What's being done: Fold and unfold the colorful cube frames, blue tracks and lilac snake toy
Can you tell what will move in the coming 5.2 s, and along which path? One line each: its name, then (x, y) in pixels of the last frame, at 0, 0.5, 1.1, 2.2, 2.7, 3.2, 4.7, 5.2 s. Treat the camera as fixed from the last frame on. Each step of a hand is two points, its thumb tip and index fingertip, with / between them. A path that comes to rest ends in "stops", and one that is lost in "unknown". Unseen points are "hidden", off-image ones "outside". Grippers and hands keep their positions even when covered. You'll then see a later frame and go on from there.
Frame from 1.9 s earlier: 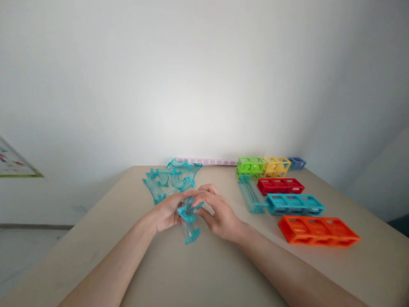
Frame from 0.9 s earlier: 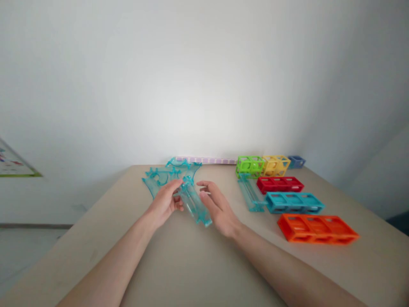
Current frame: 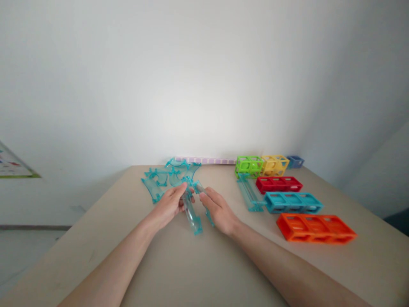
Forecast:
curved translucent blue track: (191, 212) (193, 213) (196, 212) (217, 188) (225, 179) (230, 184) stops
curved translucent blue track: (203, 201) (201, 212) (199, 209) (219, 186) (225, 176) (231, 181) stops
long translucent blue track: (152, 188) (152, 188) (152, 188) (152, 188) (152, 188) (152, 188) (148, 184) (148, 177)
wavy translucent blue track: hidden hidden hidden (172, 193) (172, 193) (176, 190) (165, 173) (162, 183)
left hand: (189, 183)/(193, 193) (191, 187)/(189, 195) (193, 190)/(190, 195) (198, 208)/(198, 211) (198, 209)/(198, 213) (182, 192)/(184, 189) (171, 180)/(169, 186) (155, 190)/(148, 184)
right hand: (201, 193)/(196, 203) (198, 196)/(196, 207) (196, 196)/(196, 208) (213, 199)/(210, 185) (226, 191)/(219, 181) (209, 197)/(199, 191) (196, 205)/(192, 192) (196, 206)/(193, 195)

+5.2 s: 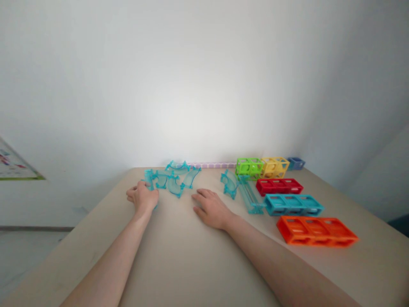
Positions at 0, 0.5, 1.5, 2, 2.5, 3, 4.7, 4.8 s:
long translucent blue track: (149, 179) (148, 174) (181, 204) (147, 181) (136, 178) (130, 180) (125, 181) (128, 178)
long translucent blue track: (161, 175) (161, 175) (161, 175) (161, 175) (161, 175) (161, 175) (145, 190) (143, 196)
wavy translucent blue track: (163, 185) (161, 195) (203, 194) (203, 202) (186, 208) (180, 205) (177, 204) (177, 204)
curved translucent blue track: hidden (133, 194) (133, 194) (133, 194) (133, 194) (133, 194) (163, 193) (163, 197)
left hand: (156, 192)/(149, 186) (159, 181)/(152, 181) (190, 188)/(187, 190) (155, 184)/(150, 186) (148, 181)/(145, 182) (132, 176)/(136, 171) (131, 175)/(130, 177) (133, 174)/(133, 172)
right hand: (196, 208)/(193, 197) (196, 206)/(191, 194) (202, 188)/(204, 191) (203, 194)/(206, 189) (195, 203)/(193, 194) (195, 208)/(189, 200) stops

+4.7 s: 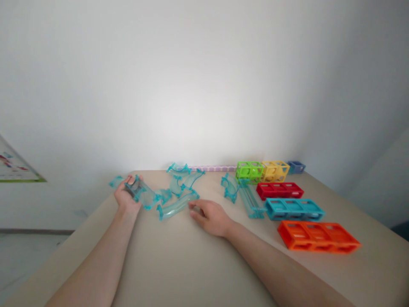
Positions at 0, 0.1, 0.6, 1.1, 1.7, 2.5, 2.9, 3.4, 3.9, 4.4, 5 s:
long translucent blue track: (126, 184) (129, 182) (114, 191) (125, 188) (137, 186) (140, 183) (161, 190) (199, 195) (199, 199) (198, 210) (191, 186)
long translucent blue track: (146, 194) (143, 201) (145, 185) (152, 181) (159, 176) (157, 167) (190, 201) (205, 196) (205, 198) (204, 205) (200, 199)
curved translucent blue track: (163, 197) (163, 201) (151, 180) (161, 180) (174, 180) (165, 183) (153, 184) stops
left hand: (131, 178)/(130, 180) (134, 177)/(134, 176) (126, 186)/(120, 189) unknown
right hand: (193, 213)/(188, 206) (193, 213)/(189, 206) (192, 213)/(189, 207) (192, 212)/(188, 201) (192, 212)/(188, 201) (192, 210)/(191, 191) (205, 191)/(190, 195) (204, 193)/(201, 199) (207, 192)/(200, 202) (199, 198)/(200, 209) (202, 194)/(199, 190)

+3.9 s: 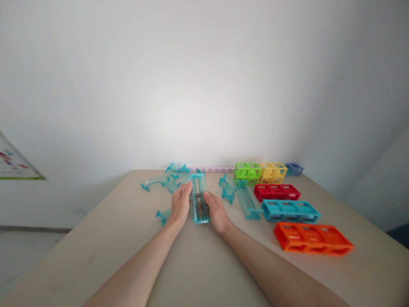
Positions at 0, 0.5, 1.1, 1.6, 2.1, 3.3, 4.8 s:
long translucent blue track: (197, 199) (195, 210) (188, 185) (201, 197) (208, 189) (206, 184) (212, 184)
long translucent blue track: (203, 198) (201, 205) (197, 199) (204, 196) (209, 187) (207, 183) (213, 182)
wavy translucent blue track: (166, 214) (166, 214) (166, 214) (166, 214) (166, 214) (166, 214) (144, 201)
left hand: (194, 183)/(198, 186) (190, 183)/(192, 183) (193, 188)/(189, 182) (194, 204)/(202, 192) (201, 207)/(210, 197) (202, 201)/(205, 187) (174, 187)/(173, 185)
right hand: (205, 192)/(199, 202) (197, 197)/(198, 209) (200, 194)/(197, 190) (213, 191)/(203, 187) (208, 199)/(203, 190) (209, 191)/(216, 182) (204, 199)/(206, 187)

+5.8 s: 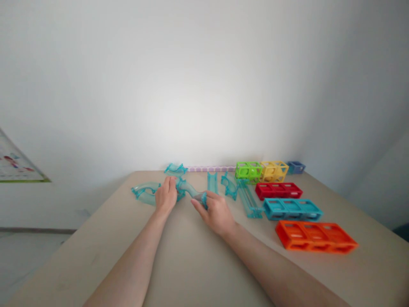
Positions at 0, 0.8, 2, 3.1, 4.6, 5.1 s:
wavy translucent blue track: (150, 199) (182, 194) (179, 187) hidden (185, 221) (185, 222)
wavy translucent blue track: (192, 191) (196, 206) (188, 202) (184, 220) (200, 220) (200, 222)
left hand: (173, 179)/(177, 180) (178, 201)/(179, 198) (174, 176)/(187, 175) unknown
right hand: (194, 201)/(198, 208) (193, 211)/(198, 201) (190, 215)/(184, 198) (204, 220)/(191, 221) (196, 199)/(197, 208) (197, 199)/(197, 209)

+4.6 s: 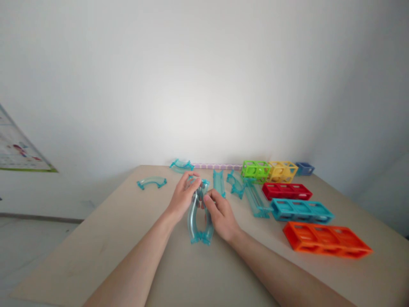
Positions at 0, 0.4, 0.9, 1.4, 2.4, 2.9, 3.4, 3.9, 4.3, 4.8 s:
wavy translucent blue track: (193, 217) (193, 218) (190, 217) (181, 216) (191, 215) (197, 215) (197, 214) (191, 202) (200, 191) (202, 185)
wavy translucent blue track: (208, 217) (209, 219) (208, 218) (199, 202) (203, 210) (205, 213) (204, 213) (193, 200) (202, 189) (204, 183)
left hand: (201, 179)/(199, 180) (201, 178)/(203, 180) (199, 176)/(206, 179) (195, 178)/(197, 188) unknown
right hand: (204, 196)/(204, 205) (205, 196)/(204, 206) (204, 197)/(205, 204) (206, 206)/(200, 215) (208, 207)/(201, 208) (202, 202)/(207, 197) (205, 198)/(205, 191) (194, 224)/(190, 220) (202, 205)/(194, 205) (206, 200)/(198, 198)

